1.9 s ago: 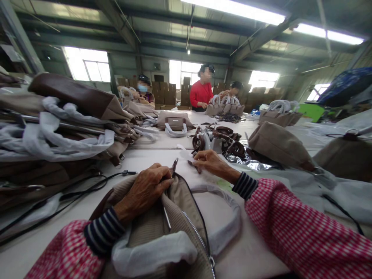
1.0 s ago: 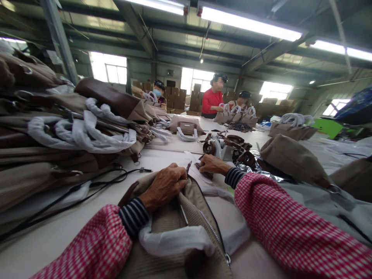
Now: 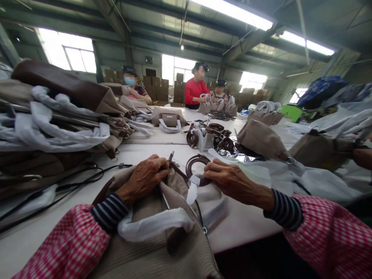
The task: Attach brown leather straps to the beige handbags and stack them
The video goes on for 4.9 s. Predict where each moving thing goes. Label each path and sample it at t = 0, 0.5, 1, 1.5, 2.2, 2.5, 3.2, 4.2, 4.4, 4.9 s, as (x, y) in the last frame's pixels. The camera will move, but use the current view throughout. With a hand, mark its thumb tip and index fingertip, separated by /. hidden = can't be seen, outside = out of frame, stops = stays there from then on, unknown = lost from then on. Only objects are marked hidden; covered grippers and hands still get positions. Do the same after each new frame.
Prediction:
coiled brown leather strap: (199, 170) (204, 181) (204, 185) (202, 185) (217, 192) stops
right hand: (209, 175)/(205, 181) (225, 185)/(210, 189) (212, 173)/(208, 170) (207, 200)/(209, 202) (206, 168)/(206, 168) (202, 164)/(200, 163) (197, 164)/(198, 167) (211, 153)/(221, 162) (221, 172)/(233, 180) (216, 165)/(219, 171)

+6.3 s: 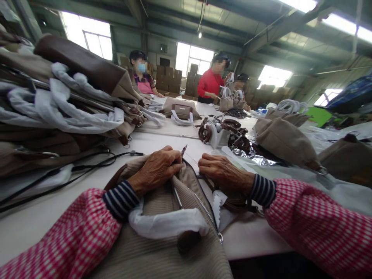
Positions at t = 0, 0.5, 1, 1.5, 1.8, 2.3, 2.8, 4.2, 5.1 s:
coiled brown leather strap: (234, 198) (234, 198) (234, 198) (234, 198) (231, 200) (226, 198) (225, 197) (223, 197) (219, 196)
right hand: (201, 171)/(205, 176) (216, 169)/(222, 173) (216, 171)/(220, 175) (204, 168)/(200, 171) (203, 170)/(202, 176) (198, 170)/(199, 177) (197, 170)/(198, 177) (197, 170)/(200, 176) (190, 172)/(185, 173)

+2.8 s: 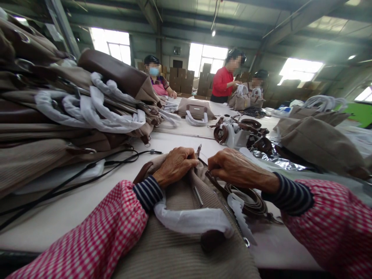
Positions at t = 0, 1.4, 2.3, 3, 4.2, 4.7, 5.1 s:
coiled brown leather strap: (246, 200) (245, 200) (241, 198) (240, 201) (241, 207) (241, 205) (241, 202)
left hand: (197, 162)/(194, 166) (197, 162)/(195, 166) (200, 162)/(196, 167) (203, 156)/(199, 159) (199, 165)/(195, 160) (199, 166)/(201, 165) (200, 165)/(199, 169)
right hand: (216, 171)/(217, 178) (215, 171)/(218, 177) (208, 172)/(203, 173) (201, 170)/(193, 169) (201, 171)/(199, 174) (199, 162)/(202, 167) (203, 173)/(207, 172)

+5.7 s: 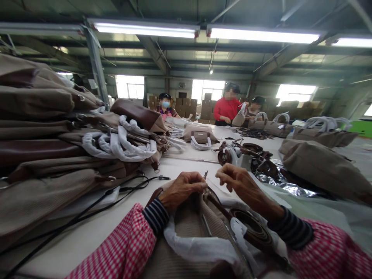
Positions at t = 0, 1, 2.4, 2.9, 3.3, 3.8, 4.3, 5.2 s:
beige corduroy handbag with white-wrapped handles: (199, 240) (197, 228) (197, 234) (206, 277) (210, 267) (209, 263) (213, 266) (234, 269)
coiled brown leather strap: (250, 226) (246, 232) (252, 239) (250, 232) (255, 228) (226, 213) (213, 207) hidden
left hand: (211, 185)/(205, 189) (208, 181)/(205, 187) (209, 182)/(205, 185) (218, 226)/(227, 232) (209, 216)/(215, 231) (205, 216)/(215, 230) (207, 215)/(221, 225) (222, 202)/(236, 223)
right hand: (216, 174)/(220, 180) (205, 175)/(209, 186) (207, 177)/(210, 183) (269, 247)/(259, 253) (271, 251)/(267, 254) (233, 238)/(236, 238) (209, 235)/(209, 236) (203, 242)/(202, 239)

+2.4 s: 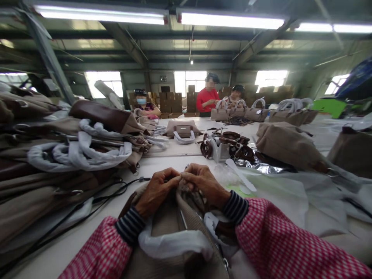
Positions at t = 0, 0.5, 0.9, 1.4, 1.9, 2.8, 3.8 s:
beige corduroy handbag with white-wrapped handles: (174, 231) (179, 273) (181, 262) (180, 259) (181, 262) (192, 264) (172, 254)
coiled brown leather strap: (221, 225) (222, 217) (227, 213) (201, 204) (190, 201) hidden hidden
left hand: (184, 177)/(182, 181) (192, 219)/(202, 222) (182, 212)/(188, 225) (178, 213)/(187, 225) (178, 212)/(191, 219) (188, 198)/(199, 216) (183, 229)/(187, 210)
right hand: (180, 173)/(185, 179) (236, 229)/(229, 236) (238, 231)/(237, 234) (208, 227)/(211, 226) (187, 229)/(188, 230) (177, 239)/(178, 235) (225, 209)/(222, 215)

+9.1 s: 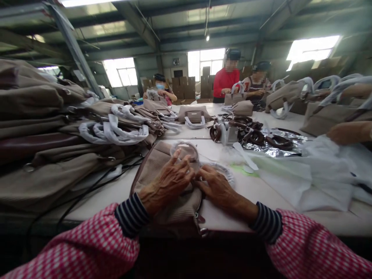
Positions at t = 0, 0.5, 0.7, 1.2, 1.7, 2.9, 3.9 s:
beige handbag with brown leather base: (171, 186) (178, 188) (176, 187) (170, 192) (172, 194) (166, 198) (168, 188)
left hand: (183, 176)/(192, 174) (194, 164)/(197, 161) (199, 160)/(195, 162) (176, 152)/(174, 153) (188, 160)/(179, 157) (170, 159)/(171, 156) (173, 158)/(182, 157)
right hand: (196, 182)/(196, 182) (199, 186)/(196, 189) (198, 184)/(197, 188) (197, 182)/(194, 182) (193, 186)/(184, 182) (175, 163)/(176, 165) (176, 163)/(177, 165)

